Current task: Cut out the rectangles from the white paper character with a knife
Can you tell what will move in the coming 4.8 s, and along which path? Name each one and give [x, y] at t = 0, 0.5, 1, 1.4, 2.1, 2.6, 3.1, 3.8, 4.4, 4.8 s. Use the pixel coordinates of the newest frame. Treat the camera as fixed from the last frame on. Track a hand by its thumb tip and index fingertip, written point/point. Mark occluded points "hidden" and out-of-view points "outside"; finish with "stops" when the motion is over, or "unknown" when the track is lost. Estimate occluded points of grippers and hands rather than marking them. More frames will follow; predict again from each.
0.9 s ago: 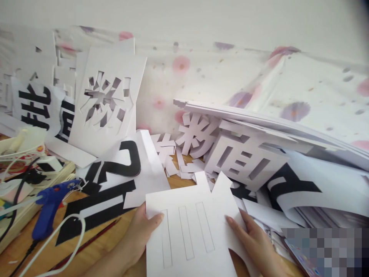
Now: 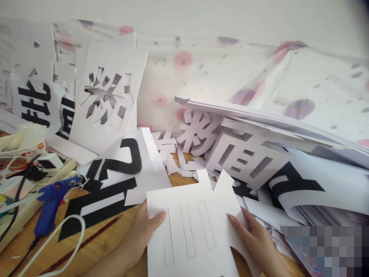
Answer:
white paper character cutout: [196, 224] [195, 224] [196, 223] [194, 224] [193, 224] [194, 226] [192, 243] [194, 247] [182, 262] [185, 264]
small white rectangular paper strip: [168, 237] [167, 236] [167, 236] [165, 235] [165, 238] [166, 237] [163, 240] [163, 245] [161, 246] [164, 248]
right hand: [230, 214]/[229, 211] [230, 212]/[230, 214] [231, 209]/[232, 209] [228, 209]/[230, 209] [227, 210]/[228, 210] [223, 209]/[232, 200] [168, 189]/[165, 192] [165, 192]/[167, 198] [152, 207]/[168, 210] [163, 208]/[164, 214]

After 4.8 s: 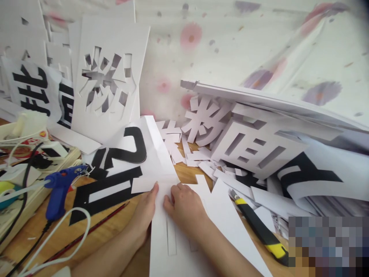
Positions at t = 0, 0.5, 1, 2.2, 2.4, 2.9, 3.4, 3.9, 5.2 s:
white paper character cutout: [193, 248] [194, 247] [191, 244] [193, 238] [192, 232] [199, 213] [199, 208] [201, 205] [201, 193]
small white rectangular paper strip: [171, 233] [173, 234] [170, 227] [168, 221] [169, 212] [184, 193] [183, 190] [184, 190] [175, 191]
left hand: [159, 181]/[168, 184] [160, 183]/[167, 187] [161, 184]/[168, 186] [161, 184]/[162, 185] [165, 183]/[170, 184] [186, 221]/[180, 194] [182, 210]/[170, 185] [181, 208]/[169, 185] [179, 205]/[175, 191]
right hand: [169, 196]/[171, 202] [166, 196]/[172, 204] [172, 190]/[174, 202] [171, 191]/[173, 198] [175, 183]/[176, 190] [188, 171]/[190, 176] [184, 176]/[185, 170] [186, 174]/[188, 167] [169, 189]/[175, 182]

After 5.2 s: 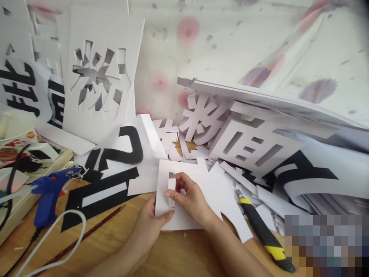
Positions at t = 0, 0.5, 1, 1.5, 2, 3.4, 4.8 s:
white paper character cutout: [199, 194] [197, 198] [187, 169] [183, 166] [183, 167] [193, 175] hidden
black and yellow utility knife: [264, 232] [264, 232] [264, 232] [264, 232] [264, 232] [264, 215] [228, 185]
small white rectangular paper strip: [172, 192] [194, 170] [190, 174] [227, 193] [242, 196] hidden hidden
left hand: [177, 207]/[172, 192] [177, 204]/[171, 190] [163, 189]/[158, 177] [158, 184]/[153, 172] [161, 185]/[153, 172] [160, 192]/[150, 178] unknown
right hand: [166, 191]/[172, 183] [192, 165]/[191, 165] [186, 172]/[186, 173] [223, 186]/[218, 188] [240, 194]/[235, 192] [253, 221]/[249, 206] [224, 166]/[222, 165]

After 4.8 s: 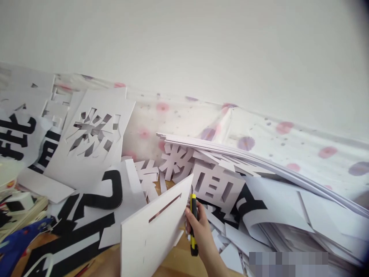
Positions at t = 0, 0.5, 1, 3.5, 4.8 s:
black and yellow utility knife: [194, 224] [198, 208] [204, 237] hidden hidden
right hand: [187, 206]/[190, 205] [192, 208]/[193, 201] [197, 241]/[186, 227] [191, 243]/[192, 241] unknown

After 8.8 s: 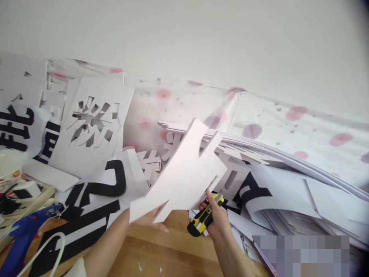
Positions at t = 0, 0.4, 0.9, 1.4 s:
white paper character cutout: [183, 175] [164, 164] [167, 187] [161, 206]
black and yellow utility knife: [205, 215] [185, 234] [203, 219] [186, 235]
left hand: [174, 231]/[176, 200] [175, 190]/[175, 181] [166, 192]/[168, 196] [156, 197]/[162, 186]
right hand: [206, 189]/[208, 197] [184, 198]/[184, 209] [195, 219]/[201, 220] [180, 236]/[180, 242]

